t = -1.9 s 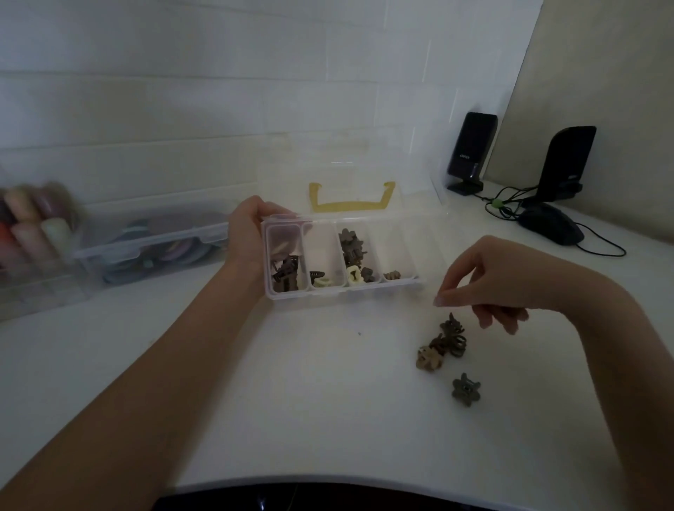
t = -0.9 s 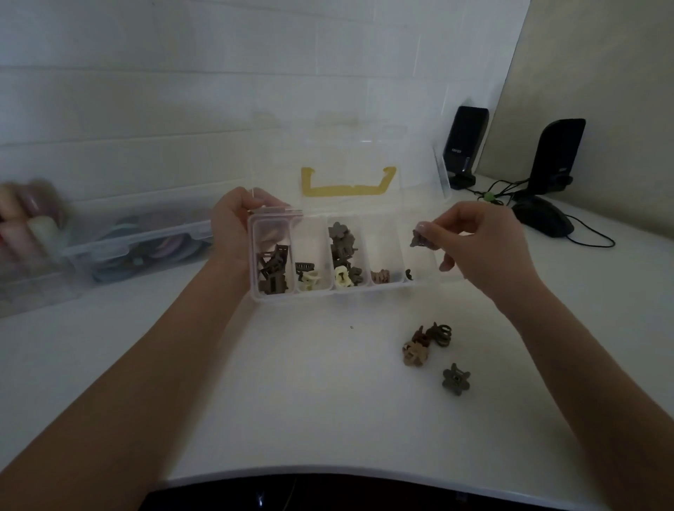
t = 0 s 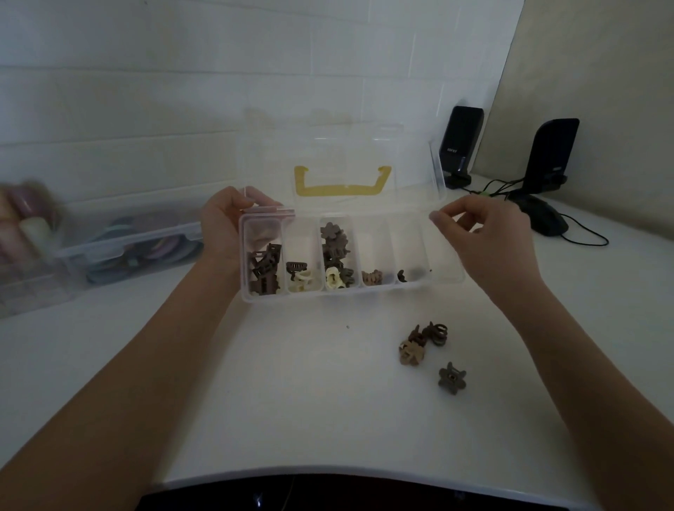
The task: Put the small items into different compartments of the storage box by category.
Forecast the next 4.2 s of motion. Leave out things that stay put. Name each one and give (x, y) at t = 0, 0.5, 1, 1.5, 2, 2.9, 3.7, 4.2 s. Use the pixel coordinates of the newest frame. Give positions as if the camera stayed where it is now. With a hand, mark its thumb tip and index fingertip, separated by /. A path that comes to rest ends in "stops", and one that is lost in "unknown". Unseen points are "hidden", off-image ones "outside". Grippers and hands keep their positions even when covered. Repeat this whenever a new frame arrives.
small reddish-brown hair clip: (417, 336) (417, 336) (417, 343) (398, 302) (439, 232) hidden (438, 276) hidden
dark brown claw hair clip: (436, 334) (436, 334) (436, 334) (436, 334) (436, 334) (436, 334) (421, 252) (406, 249)
left hand: (268, 201)/(258, 201) (259, 208)/(256, 202) (263, 210)/(251, 207) (255, 204)/(248, 209) (254, 206)/(255, 212) (255, 206)/(257, 212) (260, 203)/(264, 206) (270, 209)/(273, 205)
right hand: (432, 208)/(434, 216) (420, 288)/(405, 283) (405, 331)/(393, 332) (392, 284)/(401, 296) (446, 215)/(443, 222) (409, 317)/(426, 311) (415, 237)/(420, 240) (409, 252)/(404, 251)

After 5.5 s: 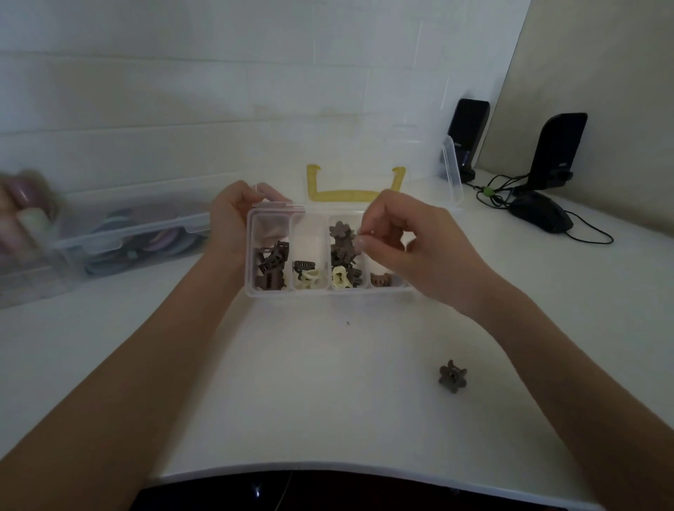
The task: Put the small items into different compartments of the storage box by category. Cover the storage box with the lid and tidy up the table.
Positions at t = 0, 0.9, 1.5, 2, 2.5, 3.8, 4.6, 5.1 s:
clear storage box with yellow handle: (355, 241) (350, 239) (348, 239) (350, 243) (347, 241) (361, 255) stops
tan flower hair clip: (361, 241) (347, 228) (346, 227) (350, 229) (348, 228) hidden hidden hidden
gray flower hair clip: (453, 376) (453, 376) (457, 365) (372, 240) (349, 253) hidden hidden hidden
left hand: (268, 203)/(264, 196) (270, 202)/(273, 209) (268, 201)/(272, 207) (267, 203)/(274, 208) (270, 205)/(271, 210) (282, 215)/(291, 202) (318, 216)/(318, 209) (339, 264)/(336, 213)
right hand: (356, 240)/(368, 239) (367, 227)/(349, 211) (402, 377)/(443, 358) (357, 248)/(369, 235) (375, 233)/(364, 230) (447, 228)/(449, 206) (416, 233)/(411, 206) (420, 255)/(406, 220)

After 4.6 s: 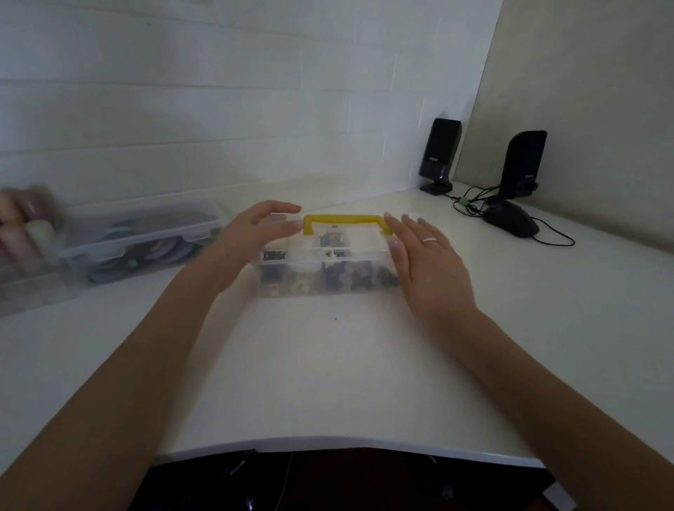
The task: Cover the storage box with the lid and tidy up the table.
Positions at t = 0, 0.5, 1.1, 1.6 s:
clear storage box with yellow handle: (339, 256) (342, 255) (340, 239) (296, 215)
left hand: (307, 223)/(307, 216) (326, 264)/(323, 220) (320, 245)/(306, 225) (271, 233)/(266, 207)
right hand: (395, 236)/(390, 214) (400, 256)/(386, 225) (396, 240)/(380, 213) (325, 217)/(332, 187)

